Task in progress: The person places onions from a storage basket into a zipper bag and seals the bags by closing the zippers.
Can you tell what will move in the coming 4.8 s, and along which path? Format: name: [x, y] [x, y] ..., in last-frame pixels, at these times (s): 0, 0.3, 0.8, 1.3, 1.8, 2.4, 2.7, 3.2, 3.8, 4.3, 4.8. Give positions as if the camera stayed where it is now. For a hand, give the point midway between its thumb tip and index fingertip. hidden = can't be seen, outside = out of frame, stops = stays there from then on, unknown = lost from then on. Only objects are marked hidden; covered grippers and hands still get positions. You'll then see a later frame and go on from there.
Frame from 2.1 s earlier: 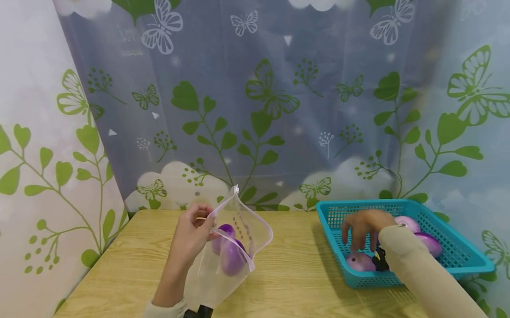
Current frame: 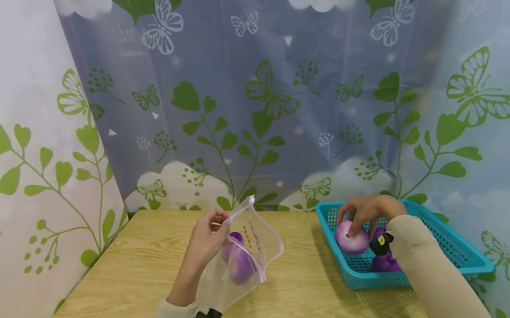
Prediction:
pale purple onion: [351, 237] [348, 230] [336, 224] [310, 228] [289, 236] [276, 239] [272, 240] [267, 239] [268, 241] [264, 259] [264, 259]
right hand: [341, 228] [337, 221] [326, 215] [303, 219] [282, 228] [269, 232] [264, 233] [260, 232] [261, 234] [262, 232] [273, 226]

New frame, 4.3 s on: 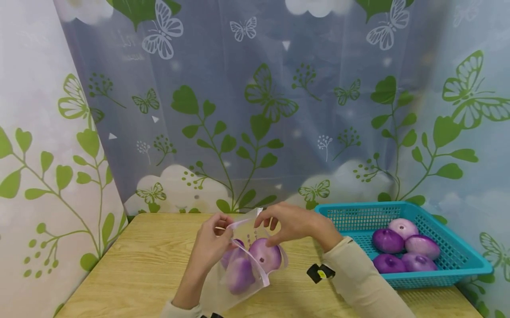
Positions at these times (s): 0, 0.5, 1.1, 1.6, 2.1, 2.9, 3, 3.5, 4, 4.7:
purple onion: [389, 264] [389, 264] [389, 264] [389, 264] [389, 264] [389, 264] [389, 264] [389, 264] [379, 264] [374, 262]
right hand: [262, 234] [272, 227] [293, 222] [314, 222] [335, 223] [361, 232] [363, 235] [369, 246] [368, 250] [367, 253]

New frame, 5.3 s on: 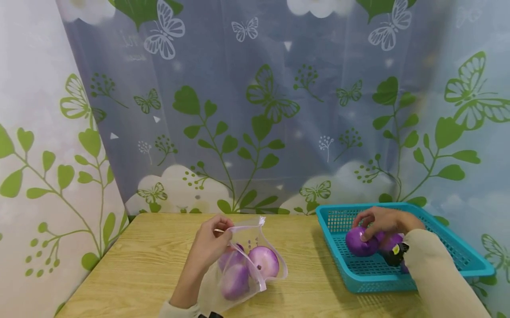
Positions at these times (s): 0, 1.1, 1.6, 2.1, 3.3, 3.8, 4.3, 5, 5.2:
purple onion: [362, 241] [327, 225] [304, 232] [286, 239] [272, 248] [266, 247] [261, 243] [257, 246] [254, 248]
right hand: [353, 232] [322, 218] [300, 225] [282, 233] [268, 242] [263, 241] [261, 233] [258, 239] [258, 240]

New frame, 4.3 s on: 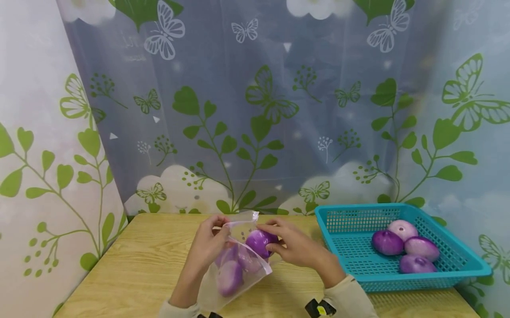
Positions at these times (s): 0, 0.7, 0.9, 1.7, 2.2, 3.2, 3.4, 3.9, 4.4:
clear zipper bag: [235, 264] [234, 263] [234, 263] [233, 266] [231, 268] [226, 267] stops
purple onion: [261, 243] [256, 246] [254, 248] [241, 267] stops
right hand: [261, 233] [258, 239] [257, 240] [261, 247] [268, 245] [292, 237] [293, 237] [299, 233] [317, 227]

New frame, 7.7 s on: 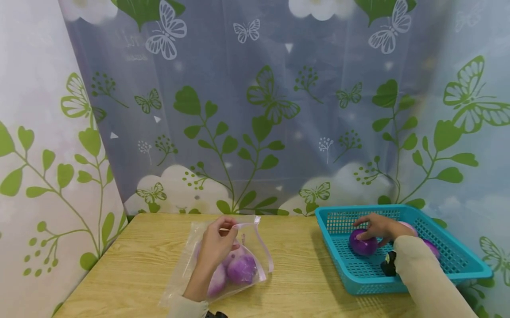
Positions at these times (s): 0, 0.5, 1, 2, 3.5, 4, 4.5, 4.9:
dark purple onion: [363, 242] [361, 242] [357, 233] [337, 216] [274, 237] [262, 244] [254, 246] [250, 249]
right hand: [350, 228] [347, 229] [346, 223] [326, 207] [267, 229] [256, 235] [255, 239] [253, 241]

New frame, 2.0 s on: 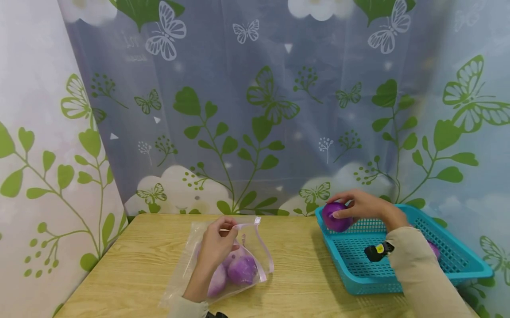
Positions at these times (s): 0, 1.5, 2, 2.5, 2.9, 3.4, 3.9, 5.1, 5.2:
dark purple onion: [337, 216] [274, 237] [262, 244] [254, 246] [250, 250] [241, 252] stops
right hand: [326, 207] [267, 229] [257, 235] [255, 239] [253, 241] [249, 245] [253, 242] [349, 223] [358, 225]

